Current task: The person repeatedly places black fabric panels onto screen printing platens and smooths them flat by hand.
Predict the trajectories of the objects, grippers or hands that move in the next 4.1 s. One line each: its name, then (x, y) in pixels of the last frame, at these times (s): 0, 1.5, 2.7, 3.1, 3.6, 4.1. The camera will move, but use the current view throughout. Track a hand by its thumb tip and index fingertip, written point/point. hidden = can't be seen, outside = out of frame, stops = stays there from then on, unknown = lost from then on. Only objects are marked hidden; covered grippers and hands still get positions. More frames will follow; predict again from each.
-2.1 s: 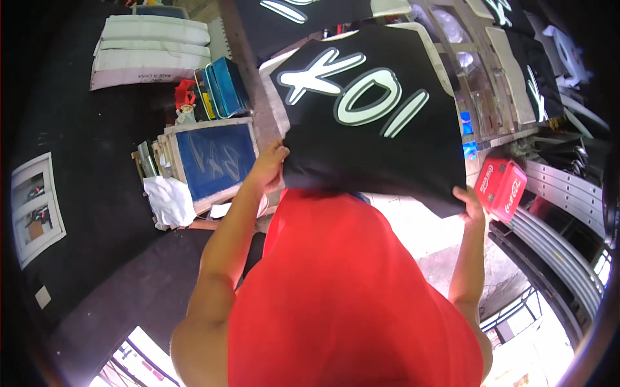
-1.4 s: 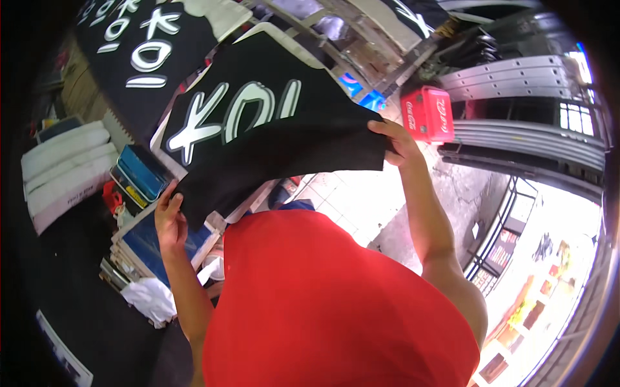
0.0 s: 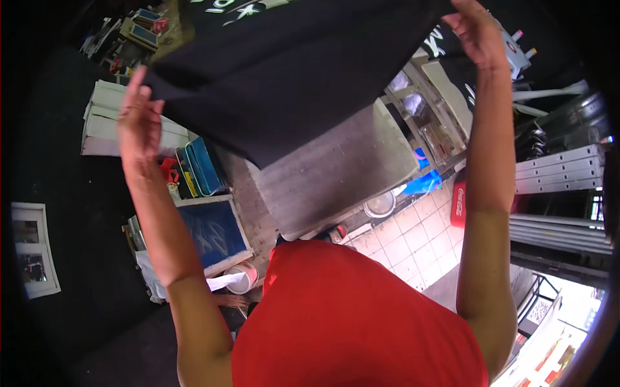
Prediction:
black fabric panel with white KOI print: (291, 73) (308, 164) (313, 166) stops
left hand: (144, 90)/(141, 69) (192, 78)/(199, 73) (264, 235)/(273, 231) (326, 252)/(339, 245) (413, 218)/(411, 216) (482, 139)/(478, 138)
right hand: outside (281, 305)/(289, 303) (259, 322)/(257, 321) (285, 328)/(283, 325) (374, 325)/(371, 324) (441, 297)/(437, 297)

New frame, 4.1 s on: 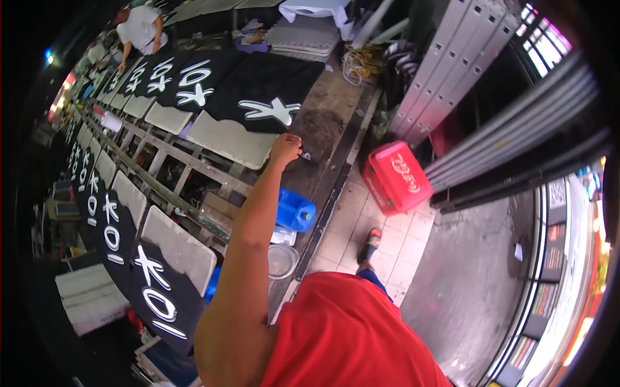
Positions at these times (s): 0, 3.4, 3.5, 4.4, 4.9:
black fabric panel with white KOI print: (268, 93) (212, 52) (209, 82) outside outside
right hand: (396, 319)/(394, 319) outside outside outside outside

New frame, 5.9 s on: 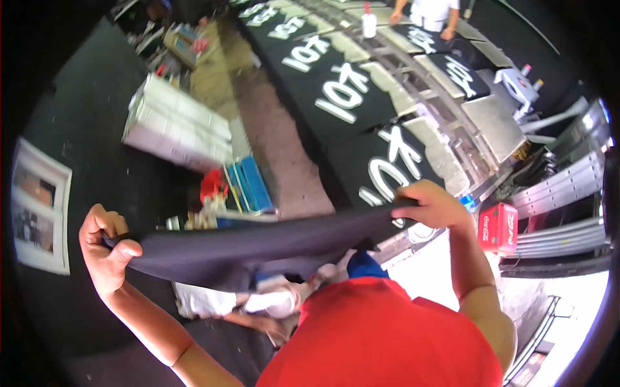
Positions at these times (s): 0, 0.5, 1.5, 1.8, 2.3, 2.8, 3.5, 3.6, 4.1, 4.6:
black fabric panel with white KOI print: (266, 250) (431, 100) (322, 162) (343, 186) (362, 200) (350, 185) (383, 185) (381, 188) (384, 185) (384, 184)
left hand: (143, 249)/(110, 239) outside (232, 102)/(244, 94) (309, 125)/(314, 125) (371, 147)/(377, 142) (323, 118)/(332, 120) (397, 123)/(397, 122) (395, 127)/(395, 125) (397, 131)/(394, 126) (398, 133)/(398, 129)
right hand: (397, 217)/(398, 207) (572, 150)/(574, 145) (322, 320)/(331, 326) (391, 267)/(390, 267) (406, 238)/(412, 240) (382, 273)/(387, 262) (445, 217)/(443, 222) (442, 219)/(439, 223) (442, 213)/(438, 218) (440, 213)/(441, 219)

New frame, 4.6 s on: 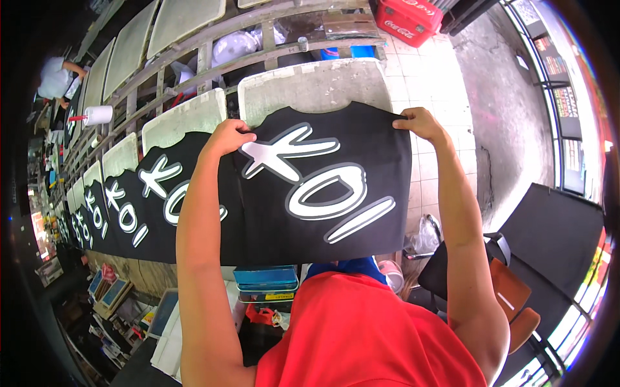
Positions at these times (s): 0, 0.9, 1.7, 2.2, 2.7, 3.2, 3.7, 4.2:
black fabric panel with white KOI print: (325, 190) (321, 186) (281, 372) (212, 352) (185, 329) (161, 300) (140, 267) (200, 205)
left hand: (253, 139)/(246, 134) (246, 138)/(242, 133) (172, 332)/(167, 337) (164, 347)/(158, 349) (144, 334)/(139, 329) (122, 295)/(122, 292) (91, 236)/(93, 230) (149, 163)/(148, 161)
right hand: (397, 128)/(403, 127) (394, 133)/(397, 126) outside (333, 378)/(329, 382) (260, 334)/(240, 327) (224, 325)/(217, 320) (189, 249)/(196, 240) (244, 135)/(252, 133)

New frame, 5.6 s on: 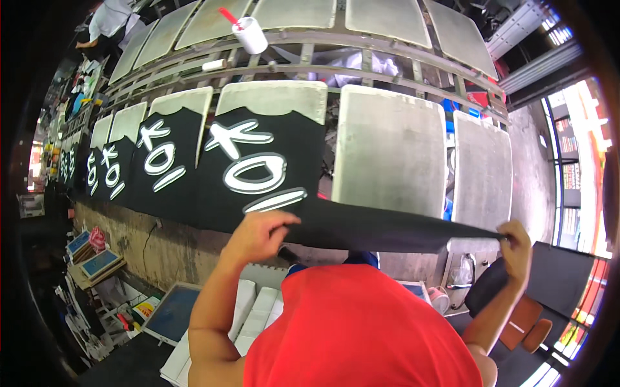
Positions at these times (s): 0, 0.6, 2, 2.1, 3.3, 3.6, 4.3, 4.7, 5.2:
black fabric panel with white KOI print: (373, 228) (172, 318) (256, 177) (256, 177) (167, 230) (101, 251) (95, 238) (110, 177) (166, 165)
left hand: (282, 229)/(295, 218) (115, 283)/(118, 275) (215, 127)/(214, 126) (215, 127)/(213, 126) (126, 228)/(122, 222) (91, 244)/(88, 240) (77, 229)/(77, 227) (88, 144)/(90, 142) (148, 129)/(149, 129)
right hand: (502, 240)/(501, 233) (349, 370)/(353, 365) (335, 140)/(340, 140) (335, 139)/(340, 139) (320, 269)/(316, 255) (149, 323)/(136, 312) (139, 264)/(127, 253) (156, 139)/(162, 136) (216, 124)/(222, 125)

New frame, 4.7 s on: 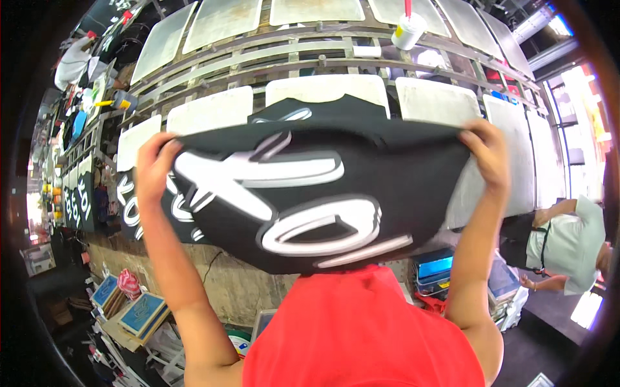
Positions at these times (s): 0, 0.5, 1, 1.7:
black fabric panel with white KOI print: (320, 198) (318, 171) (319, 170) (327, 171)
left hand: (173, 147)/(175, 143) (253, 127)/(250, 126) (260, 126)/(256, 121) (262, 156)/(261, 148)
right hand: (464, 136)/(463, 134) (386, 119)/(391, 120) (385, 117)/(391, 116) (381, 120)/(383, 113)

